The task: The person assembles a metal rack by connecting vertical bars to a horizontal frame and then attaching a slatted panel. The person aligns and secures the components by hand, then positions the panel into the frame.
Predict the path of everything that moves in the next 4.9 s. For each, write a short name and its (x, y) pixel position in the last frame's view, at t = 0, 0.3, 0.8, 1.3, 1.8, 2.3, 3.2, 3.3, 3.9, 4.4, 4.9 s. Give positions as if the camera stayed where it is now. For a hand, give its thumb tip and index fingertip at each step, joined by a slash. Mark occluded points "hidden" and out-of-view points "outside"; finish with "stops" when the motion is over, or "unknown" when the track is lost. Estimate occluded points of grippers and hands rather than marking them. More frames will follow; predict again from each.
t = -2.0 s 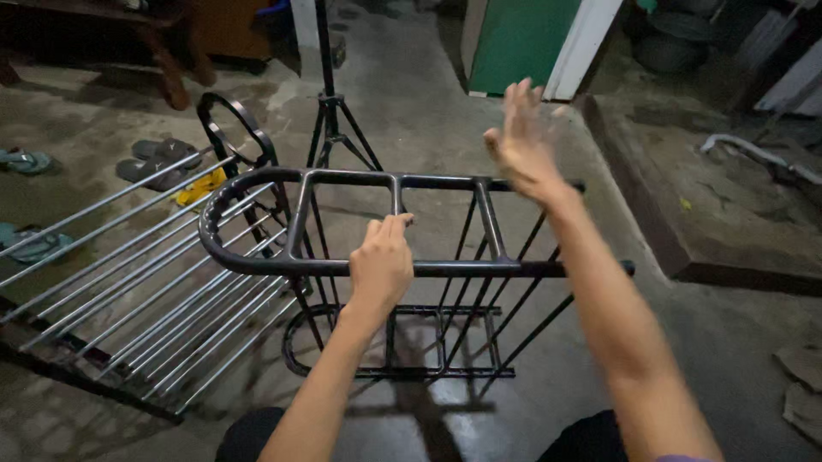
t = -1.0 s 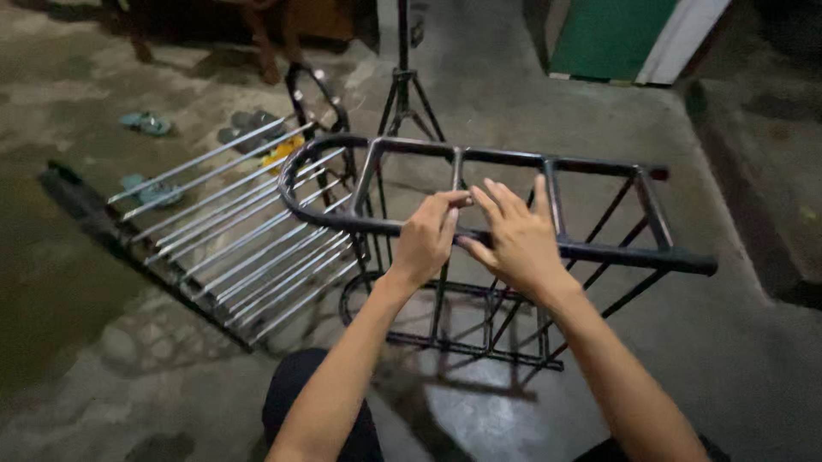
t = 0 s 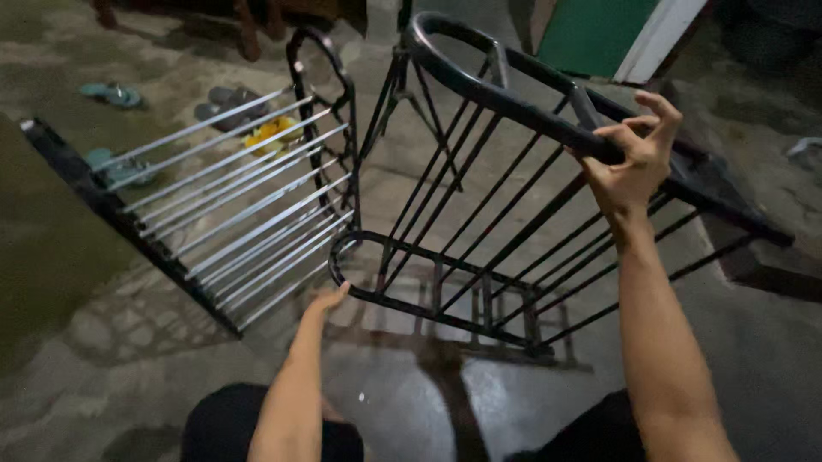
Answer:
black shoe rack with black bars: (514, 212) (538, 189) (502, 212) (487, 201) (541, 206) (545, 194) (527, 237) (517, 230) (499, 228) (488, 230) (492, 232)
left hand: (352, 283)/(334, 290) (355, 221)/(355, 232) (369, 162)/(350, 152) (373, 207)/(361, 207) (431, 183)/(421, 157) (612, 128)/(618, 81) (402, 169)/(388, 144) (355, 184)/(320, 171) (384, 169)/(378, 170) (384, 168)/(371, 168) (386, 169)/(378, 173)
right hand: (576, 146)/(595, 147) (676, 147)/(693, 150) (618, 226)/(640, 224) (613, 229)/(647, 221) (670, 255)/(688, 261) (568, 260)/(581, 263) (523, 286)/(524, 292) (522, 255)/(528, 268) (434, 103)/(449, 145) (363, 81)/(379, 105) (432, 113)/(444, 78)

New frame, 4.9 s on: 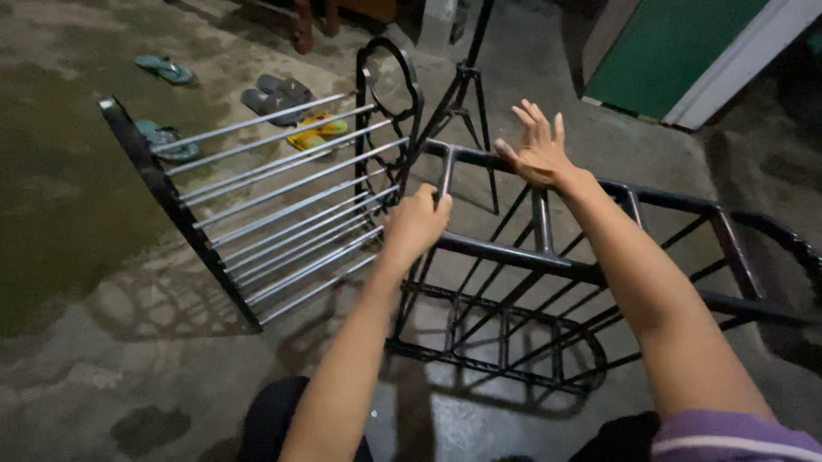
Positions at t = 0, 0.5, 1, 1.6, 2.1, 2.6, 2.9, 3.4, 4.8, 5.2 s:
black shoe rack with black bars: (552, 282) (542, 281) (564, 276) (553, 264) (556, 261) (579, 270) (602, 279) (614, 261) (525, 254) (507, 269)
black shoe rack with silver bars: (283, 199) (283, 199) (283, 199) (283, 199) (283, 199) (283, 199) (283, 199) (283, 199) (318, 212) (367, 216)
left hand: (448, 197)/(437, 198) (410, 186)/(398, 182) (542, 188)/(508, 139) (556, 214)/(538, 172) (558, 211)/(536, 169) (594, 286)/(551, 255) (614, 266)/(573, 238) (510, 245)/(472, 243) (327, 204)/(327, 194) (355, 204)/(365, 193)
right hand: (501, 144)/(519, 108) (570, 138)/(591, 76) (573, 203)/(601, 155) (562, 157)/(597, 126) (704, 153)/(747, 114) (749, 228)/(758, 215) (686, 300)/(694, 305) (713, 215)/(682, 225) (561, 235)/(621, 241) (554, 250)/(574, 242)

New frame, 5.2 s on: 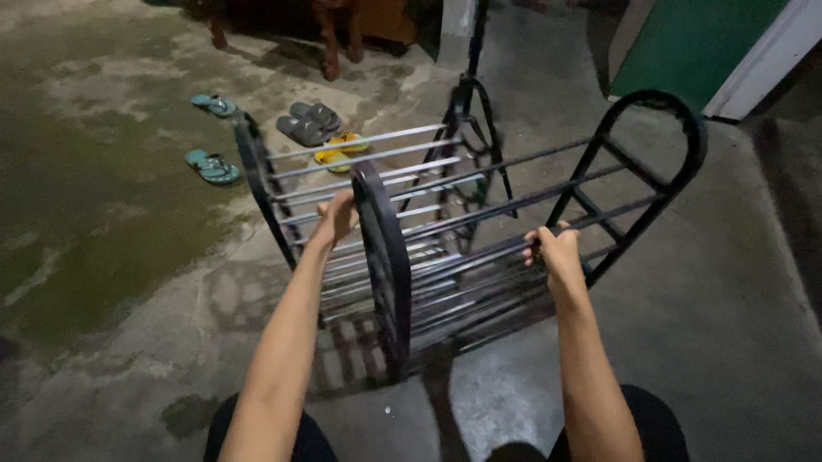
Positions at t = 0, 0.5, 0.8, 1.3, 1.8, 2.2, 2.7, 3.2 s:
black shoe rack with black bars: (501, 250) (502, 253) (525, 256) (487, 247) (488, 244) (497, 239) (487, 239) (491, 239)
black shoe rack with silver bars: (372, 212) (388, 209) (410, 194) (458, 178) (513, 173) stops
left hand: (363, 202)/(371, 192) (310, 187)/(300, 176) (426, 214)/(424, 191) (357, 186)/(350, 153) (348, 199)/(341, 200) (343, 171)/(337, 175) (438, 250)/(444, 223) (467, 283)/(470, 250)
right hand: (544, 229)/(565, 222) (557, 197)/(561, 205) (515, 141)/(540, 120) (577, 139)/(591, 122) (520, 231)/(517, 224) (503, 238)/(509, 236) (512, 249)/(510, 233) (509, 270)/(510, 242)

